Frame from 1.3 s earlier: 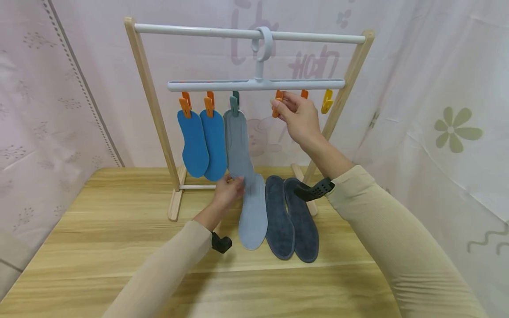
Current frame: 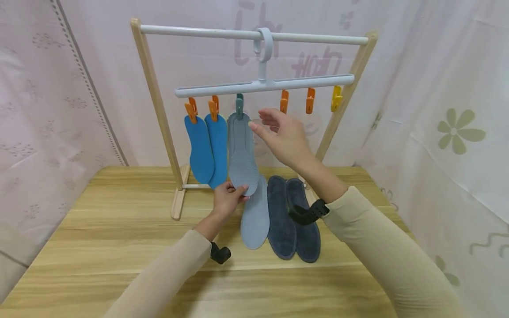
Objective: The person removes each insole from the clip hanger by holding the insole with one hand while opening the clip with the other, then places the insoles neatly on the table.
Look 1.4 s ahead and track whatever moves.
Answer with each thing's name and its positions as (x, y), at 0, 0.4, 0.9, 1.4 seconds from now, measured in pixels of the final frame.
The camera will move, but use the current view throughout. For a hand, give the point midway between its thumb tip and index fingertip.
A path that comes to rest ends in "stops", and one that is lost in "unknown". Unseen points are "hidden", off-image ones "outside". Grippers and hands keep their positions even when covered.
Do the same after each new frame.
right hand: (263, 119) (252, 107) (247, 100) (247, 99)

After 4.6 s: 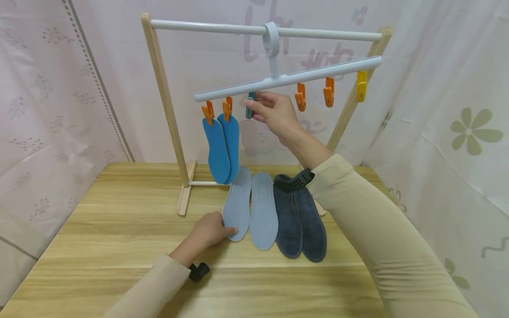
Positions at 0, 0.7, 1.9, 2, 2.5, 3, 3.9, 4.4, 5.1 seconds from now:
blue insole: (231, 148) (231, 148) (234, 155) (234, 157) (234, 162) (232, 167) (232, 170) (225, 169) (222, 182)
white clip hanger with colored pegs: (276, 81) (276, 81) (276, 81) (276, 81) (277, 80) (275, 78) (274, 78) (269, 80) (263, 80)
left hand: (239, 234) (249, 183) (237, 181) (238, 184) (238, 190) (236, 193) (235, 197) (229, 196) (226, 205)
right hand: (257, 97) (257, 98) (259, 98) (259, 99) (259, 99) (266, 106) (234, 109) (226, 107) (218, 104)

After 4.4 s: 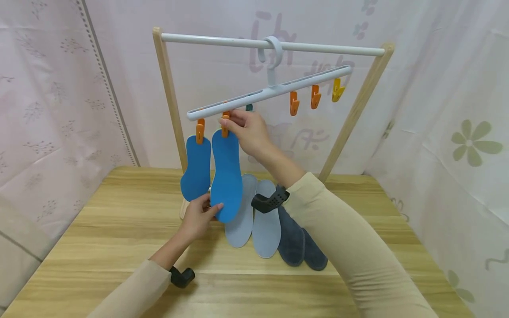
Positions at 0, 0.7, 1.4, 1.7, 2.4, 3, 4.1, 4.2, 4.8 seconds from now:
blue insole: (227, 176) (222, 189) (216, 205) (217, 206) (219, 211) (219, 215) stops
blue insole: (196, 169) (196, 169) (196, 169) (196, 169) (196, 169) (196, 169) (205, 177) stops
left hand: (231, 203) (227, 211) (217, 218) (217, 219) (215, 223) (214, 195) (219, 190) stops
right hand: (230, 116) (222, 113) (227, 115) (230, 116) (233, 117) (234, 117) (239, 119) (241, 120) (234, 129)

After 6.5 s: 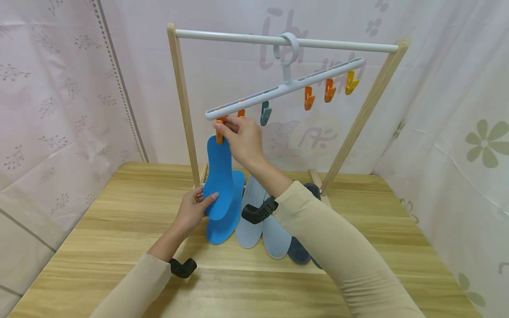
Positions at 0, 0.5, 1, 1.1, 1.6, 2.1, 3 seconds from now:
blue insole: (219, 178) (218, 181) (214, 185) (214, 186) (212, 190) stops
left hand: (225, 190) (224, 195) (218, 198) (217, 199) (214, 200) (212, 200) (211, 205)
right hand: (225, 120) (227, 120) (227, 121) (229, 122) (229, 125) (238, 130) (281, 170)

